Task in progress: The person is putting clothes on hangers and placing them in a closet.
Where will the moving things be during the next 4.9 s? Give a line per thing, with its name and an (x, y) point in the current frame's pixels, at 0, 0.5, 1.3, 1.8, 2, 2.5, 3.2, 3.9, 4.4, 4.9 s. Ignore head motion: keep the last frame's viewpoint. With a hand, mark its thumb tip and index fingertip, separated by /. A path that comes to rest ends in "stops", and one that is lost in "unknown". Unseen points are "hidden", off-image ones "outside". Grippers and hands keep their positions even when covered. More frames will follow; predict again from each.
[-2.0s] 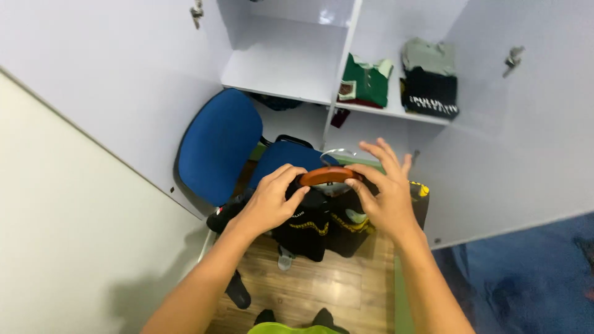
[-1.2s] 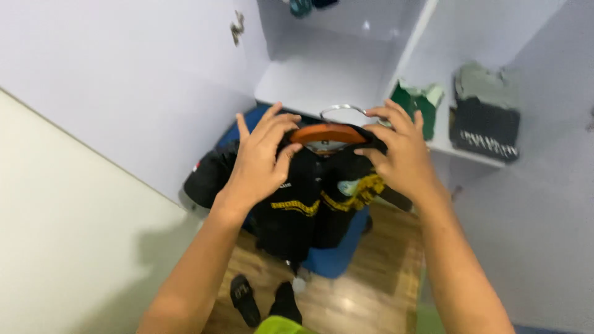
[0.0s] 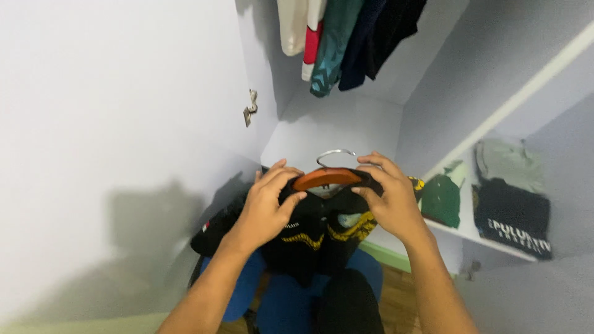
black shirt with yellow print on a wooden hanger: (320, 223) (332, 193) (353, 156) (379, 153) (396, 147) (433, 136) (452, 135) (454, 115) (453, 101) (446, 62)
left hand: (300, 193)/(301, 174) (317, 180)/(314, 163) (338, 163)/(332, 148) (361, 167)/(352, 154) (380, 166)/(371, 156) (424, 164)/(408, 153) (455, 176)/(452, 164) (482, 113)/(470, 107) (480, 73)/(479, 51) (476, 11)/outside
right hand: (355, 192)/(355, 171) (367, 167)/(364, 147) (382, 147)/(378, 132) (401, 142)/(425, 120) (401, 155)/(410, 147) (420, 155)/(433, 139) (472, 148)/(490, 126) (448, 170)/(452, 151) (457, 107)/(458, 96) (456, 45)/(454, 38)

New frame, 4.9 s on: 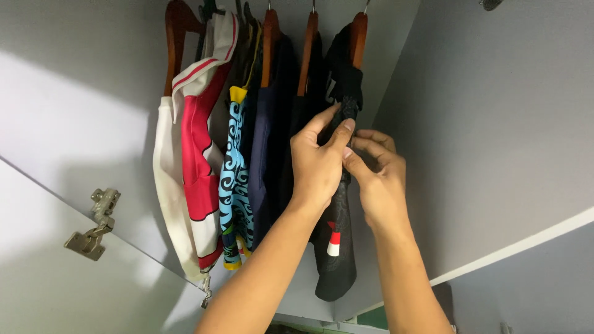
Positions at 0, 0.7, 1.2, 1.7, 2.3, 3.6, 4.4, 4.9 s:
black shirt with yellow print on a wooden hanger: (342, 167) (338, 128) (342, 125) (337, 108) (334, 98) (319, 97) (305, 90) (293, 85)
left hand: (353, 121)/(348, 106) (316, 176)/(309, 157) (296, 184)/(287, 185) (302, 203)/(291, 204) (298, 208)/(288, 211) (257, 207)/(247, 209) (227, 201)/(216, 203) (215, 207)/(203, 211)
right hand: (345, 151)/(344, 141) (338, 188)/(353, 177) (350, 205)/(351, 200) (343, 209)/(346, 212) (332, 211)/(338, 220) (320, 213)/(329, 210) (302, 215)/(311, 205) (295, 216)/(305, 212)

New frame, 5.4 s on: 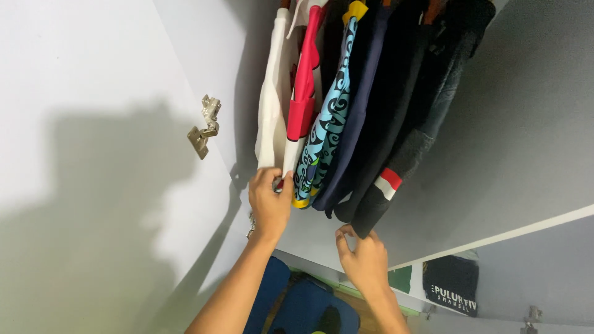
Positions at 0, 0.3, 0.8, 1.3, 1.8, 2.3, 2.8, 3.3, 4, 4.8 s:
black shirt with yellow print on a wooden hanger: (427, 116) (421, 112) (441, 115) stops
left hand: (290, 174)/(282, 174) (287, 179)/(278, 179) (278, 179)/(260, 162) (276, 197)/(262, 179) (292, 181)/(273, 158) (289, 189)/(279, 191) (294, 191)/(278, 177) (311, 194)/(306, 191) (326, 195)/(317, 180) (350, 208)/(344, 203)
right hand: (339, 234)/(342, 232) (332, 229)/(334, 224) (309, 220)/(319, 211) (312, 211)/(319, 212) (313, 215)/(323, 214) (312, 211)/(320, 211) (326, 196)/(346, 190) (329, 197)/(335, 197) (401, 205)/(427, 201) (383, 199)/(396, 191)

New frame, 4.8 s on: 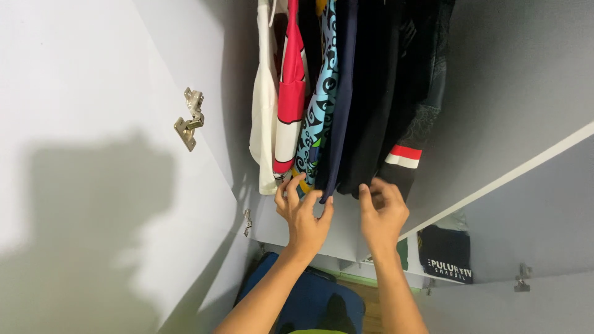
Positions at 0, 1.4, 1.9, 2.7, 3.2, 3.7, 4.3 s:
left hand: (332, 202)/(324, 198) (323, 201)/(316, 195) (325, 211)/(311, 184) (314, 206)/(299, 183) (296, 213)/(279, 190) (280, 213)/(264, 192) (285, 218)/(274, 194)
right hand: (363, 186)/(375, 175) (367, 208)/(373, 211) (346, 218)/(358, 196) (334, 213)/(343, 189) (317, 218)/(324, 195) (307, 219)/(313, 195) (307, 228)/(314, 204)

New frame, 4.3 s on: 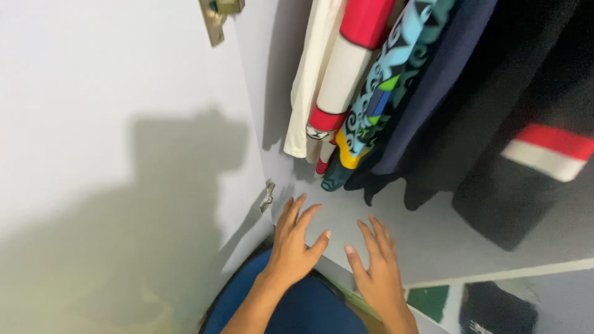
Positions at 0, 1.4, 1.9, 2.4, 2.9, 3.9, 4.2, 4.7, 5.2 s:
left hand: (326, 234)/(317, 205) outside outside outside outside unknown
right hand: (347, 248)/(360, 223) outside outside outside outside unknown

